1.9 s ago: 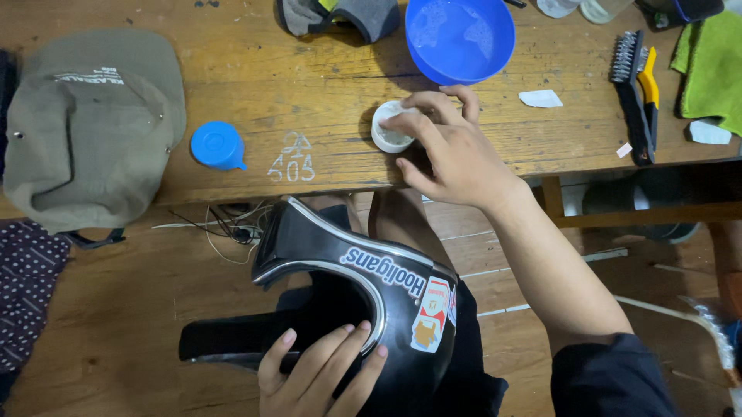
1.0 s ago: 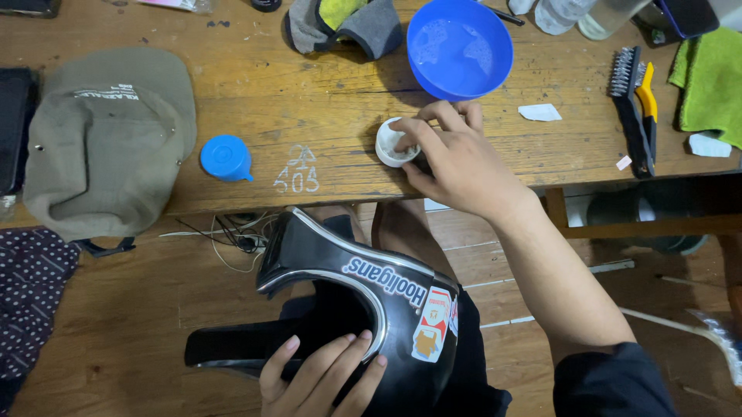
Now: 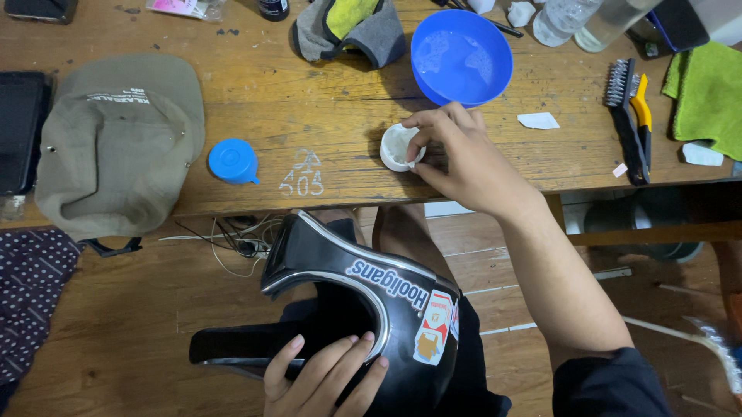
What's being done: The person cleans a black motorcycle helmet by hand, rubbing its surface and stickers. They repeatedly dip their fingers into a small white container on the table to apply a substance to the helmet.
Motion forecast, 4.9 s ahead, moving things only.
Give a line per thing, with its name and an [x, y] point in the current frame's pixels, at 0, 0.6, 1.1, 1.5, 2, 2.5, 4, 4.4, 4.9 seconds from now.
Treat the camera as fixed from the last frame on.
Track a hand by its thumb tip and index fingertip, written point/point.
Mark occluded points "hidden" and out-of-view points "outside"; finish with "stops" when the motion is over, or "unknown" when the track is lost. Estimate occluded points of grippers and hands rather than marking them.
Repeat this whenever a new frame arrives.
black motorcycle helmet with stickers: [379, 327] [378, 329] [376, 331] [364, 346] [366, 376] stops
left hand: [367, 371]/[384, 366] [368, 373]/[383, 366] outside/[381, 368] outside/[363, 366] outside/[359, 345] outside/[363, 341] outside/[362, 344] outside/[367, 343] outside/[361, 348]
right hand: [417, 172]/[408, 136] [417, 145]/[409, 143] [420, 147]/[416, 134] [431, 339]/[419, 342] [414, 387]/[391, 368] outside/[382, 403] outside/[392, 384] [450, 410]/[406, 341] outside/[403, 355]

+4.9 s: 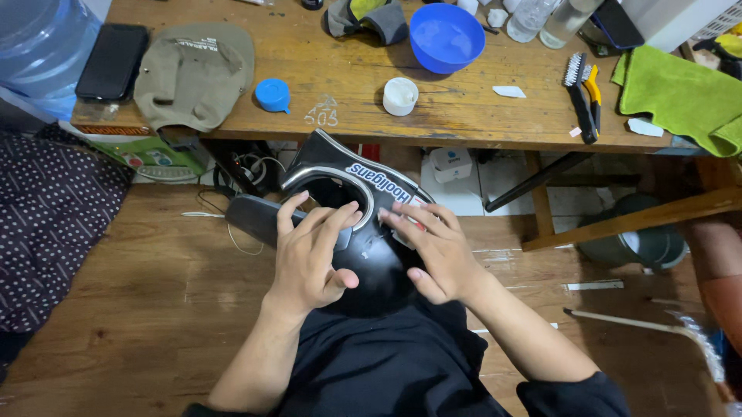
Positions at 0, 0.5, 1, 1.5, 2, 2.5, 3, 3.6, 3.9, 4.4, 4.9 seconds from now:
right hand: [411, 280]/[390, 221] [428, 273]/[402, 223] [435, 268]/[400, 216] [431, 277]/[392, 232] [426, 312]/[391, 273] [409, 305]/[372, 279] [415, 302]/[380, 274] [418, 295]/[384, 251] [423, 295]/[391, 260] [419, 277]/[398, 248] [413, 297]/[378, 261]

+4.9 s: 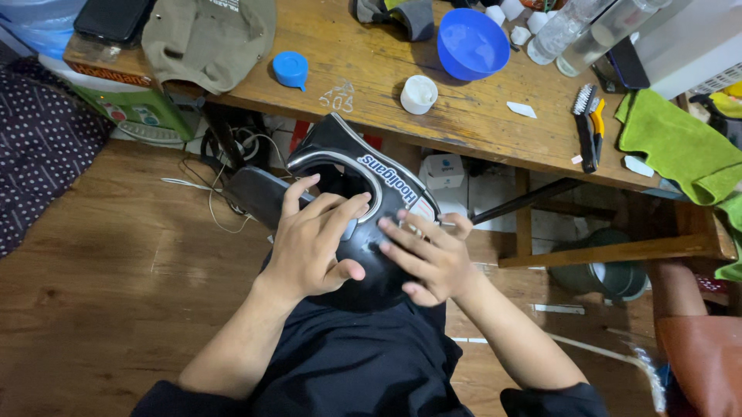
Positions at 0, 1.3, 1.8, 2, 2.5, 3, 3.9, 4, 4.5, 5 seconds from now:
left hand: [364, 295]/[370, 201] [363, 296]/[372, 200] [365, 294]/[373, 200] [366, 295]/[372, 197] [363, 296]/[366, 188] [351, 288]/[360, 181] [356, 300]/[365, 187] stops
right hand: [409, 296]/[379, 256] [392, 315]/[365, 262] [403, 292]/[381, 237] [412, 256]/[398, 204] [380, 309]/[365, 248] [379, 322]/[355, 274] [391, 329]/[362, 286] [421, 277]/[393, 228] [418, 270]/[387, 227] [420, 248]/[399, 199]

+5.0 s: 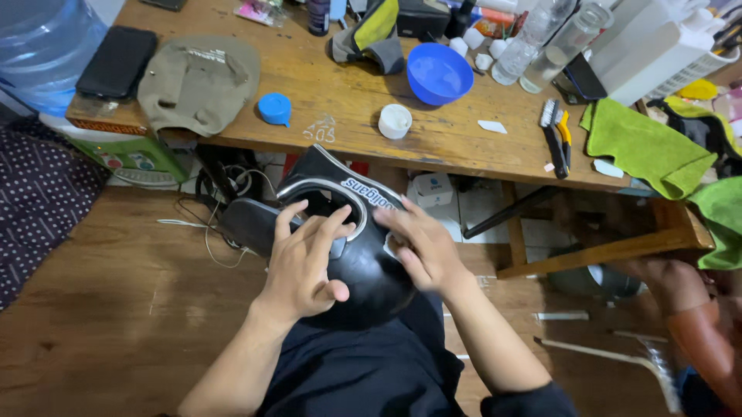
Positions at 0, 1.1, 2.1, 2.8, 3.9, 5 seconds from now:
black motorcycle helmet with stickers: [349, 241] [369, 252] [374, 261] [355, 259] [353, 264] [358, 272]
left hand: [344, 317]/[351, 216] [373, 317]/[361, 255] [359, 313]/[366, 272] [351, 307]/[358, 258] [363, 303]/[356, 258] [337, 300]/[342, 309]
right hand: [406, 263]/[383, 220] [417, 286]/[394, 251] [436, 343]/[396, 297] [419, 330]/[387, 275] [394, 348]/[374, 301] [396, 352]/[386, 307]

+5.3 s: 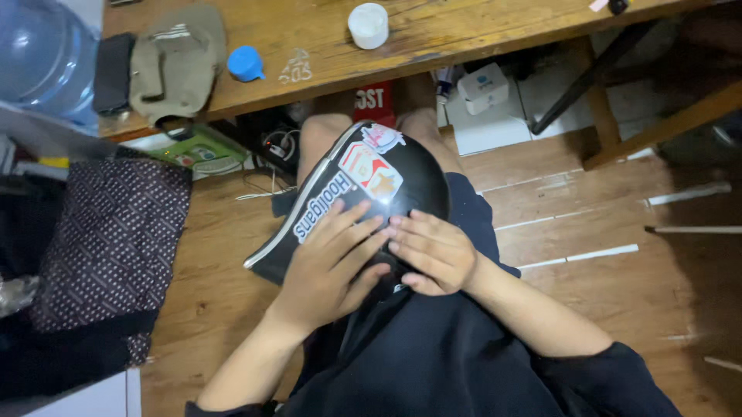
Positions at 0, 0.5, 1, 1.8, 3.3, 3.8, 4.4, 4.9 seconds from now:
black motorcycle helmet with stickers: [362, 212] [367, 207] [354, 205] [343, 212] [344, 213] [346, 212] stops
left hand: [392, 270]/[395, 237] [374, 271]/[372, 240] [336, 296]/[344, 262] [316, 293]/[329, 266] [302, 293]/[319, 272] [304, 288]/[321, 267] [303, 279]/[320, 263] [303, 279]/[321, 261]
right hand: [403, 286]/[387, 255] [416, 275]/[404, 215] [395, 292]/[384, 222] [409, 268]/[396, 196] [511, 158]/[427, 176] [500, 147]/[427, 159] [565, 137]/[546, 96] [567, 140]/[548, 100]

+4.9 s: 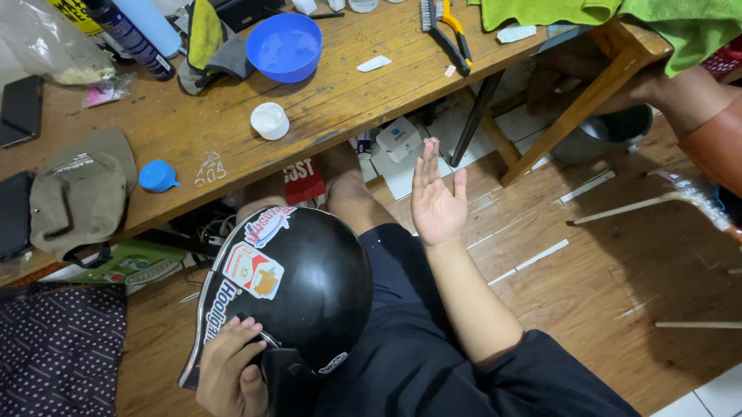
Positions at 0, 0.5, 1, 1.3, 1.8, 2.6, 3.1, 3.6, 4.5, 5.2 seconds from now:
black motorcycle helmet with stickers: [286, 295] [286, 295] [276, 298] [268, 301] [265, 301] [276, 302] [271, 306] [260, 311] [255, 319] [251, 303]
left hand: [249, 377]/[267, 350] [250, 373]/[268, 348] [262, 371]/[278, 345] [261, 378]/[275, 352] [264, 391]/[279, 360] outside/[278, 394] outside/[277, 400] outside/[272, 391] [247, 415]/[258, 409] [226, 389]/[243, 392]
right hand: [463, 174]/[434, 147] [464, 172]/[436, 147] [415, 287]/[350, 245] [364, 385]/[311, 314] [354, 363]/[304, 295] [324, 308]/[297, 257] [323, 348]/[287, 285] [309, 335]/[277, 272] [340, 411]/[289, 361] [399, 211]/[380, 205]

